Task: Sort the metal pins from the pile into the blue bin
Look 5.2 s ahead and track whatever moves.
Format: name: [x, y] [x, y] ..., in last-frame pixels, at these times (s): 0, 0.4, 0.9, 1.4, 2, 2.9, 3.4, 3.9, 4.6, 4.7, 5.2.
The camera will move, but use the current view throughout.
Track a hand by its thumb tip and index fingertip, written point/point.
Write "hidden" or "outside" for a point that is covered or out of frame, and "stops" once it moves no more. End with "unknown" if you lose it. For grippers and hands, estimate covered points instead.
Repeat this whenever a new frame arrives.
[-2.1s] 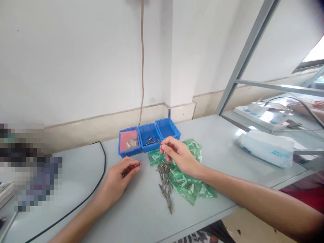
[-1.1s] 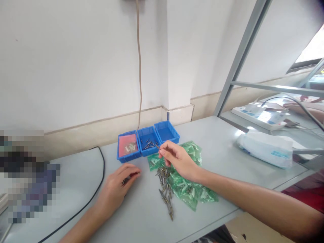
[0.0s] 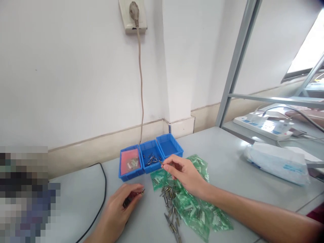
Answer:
thin metal pin: [161, 163] [162, 166] [166, 159] [162, 162] [165, 157] [162, 167] [163, 168] [162, 165] [163, 177] [164, 171] [165, 166]
right hand: [164, 165]/[164, 169] [164, 166]/[167, 169] [168, 157]/[172, 169] [164, 163]/[170, 167] [167, 157]/[165, 163] [165, 167]/[167, 168] [165, 167]/[164, 173] [164, 167]/[165, 170] [163, 179]/[165, 178] [165, 174]/[165, 175] [167, 167]/[168, 174]

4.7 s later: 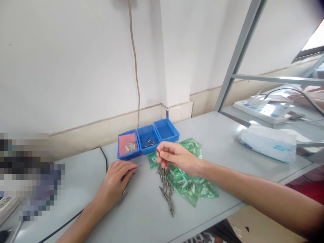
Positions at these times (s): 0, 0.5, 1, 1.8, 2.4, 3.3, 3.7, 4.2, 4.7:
thin metal pin: [158, 151] [159, 147] [155, 152] [160, 145] [150, 175] [150, 163] [150, 164] [150, 162] [154, 151]
small bunch of metal pins: [125, 176] [125, 176] [124, 176] [129, 179] [132, 182] [124, 178] [125, 178] [130, 175] [138, 177]
left hand: [133, 170]/[137, 167] [133, 169]/[137, 166] [132, 169]/[137, 166] [135, 171]/[140, 167] [141, 177]/[145, 174] [122, 179]/[121, 184] [122, 186]/[127, 190] [133, 179]/[136, 182] [136, 177]/[138, 177]
right hand: [159, 153]/[160, 155] [161, 148]/[162, 154] [159, 153]/[160, 153] [163, 145]/[161, 148] [153, 178]/[151, 176] [158, 159]/[152, 163] [158, 159]/[152, 163] [159, 158]/[152, 161] [162, 150]/[157, 151]

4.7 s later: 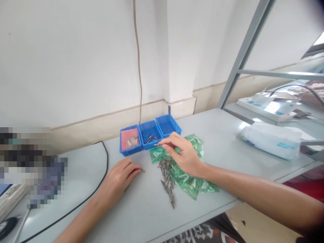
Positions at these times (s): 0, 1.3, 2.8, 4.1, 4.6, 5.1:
right hand: [165, 144]/[159, 146] [159, 152]/[161, 151] [159, 147]/[159, 150] stops

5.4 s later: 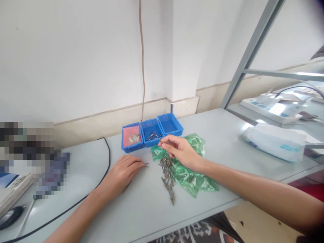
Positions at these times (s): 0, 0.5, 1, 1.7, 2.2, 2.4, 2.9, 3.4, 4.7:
thin metal pin: [160, 142] [157, 152] [159, 145] [159, 149] [158, 149] [158, 146] [163, 141] stops
small bunch of metal pins: [143, 165] [143, 164] [143, 164] [143, 166] [142, 167] [141, 167] [142, 166] [141, 166] [133, 164]
left hand: [139, 168]/[145, 165] [138, 168]/[145, 164] [140, 169]/[145, 164] [140, 168]/[144, 165] [140, 166]/[145, 165] [140, 166]/[144, 166] [140, 166]/[145, 164] [141, 166]/[143, 165] [131, 158]/[136, 156]
right hand: [161, 145]/[161, 146] [160, 154]/[159, 154] [162, 146]/[158, 151] [161, 149]/[159, 151] [161, 151]/[159, 151] [161, 148]/[160, 150] [164, 143]/[164, 149] [164, 139]/[163, 145] [163, 142]/[164, 144]

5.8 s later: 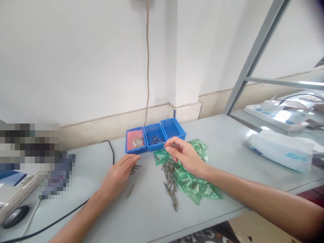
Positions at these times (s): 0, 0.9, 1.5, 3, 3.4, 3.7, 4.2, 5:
thin metal pin: [165, 146] [164, 145] [165, 155] [165, 152] [165, 148] stops
right hand: [166, 147]/[167, 148] [167, 151]/[166, 154] [164, 159]/[166, 154] [165, 153]/[165, 155] [168, 147]/[169, 155] [164, 153]/[165, 153] [166, 149]/[166, 153] [166, 150]/[166, 153]

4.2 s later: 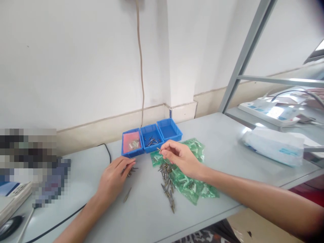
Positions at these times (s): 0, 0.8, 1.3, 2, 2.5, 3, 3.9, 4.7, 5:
thin metal pin: [159, 150] [159, 149] [157, 154] [159, 153] [159, 150] [159, 151] [158, 157] [158, 155] [161, 147]
right hand: [161, 151]/[162, 154] [161, 151]/[162, 154] [160, 155]/[161, 156] [161, 153]/[160, 158] [162, 151]/[161, 157] [161, 152]/[161, 158] [159, 157]/[162, 160] [161, 154]/[159, 161] [162, 149]/[162, 152]

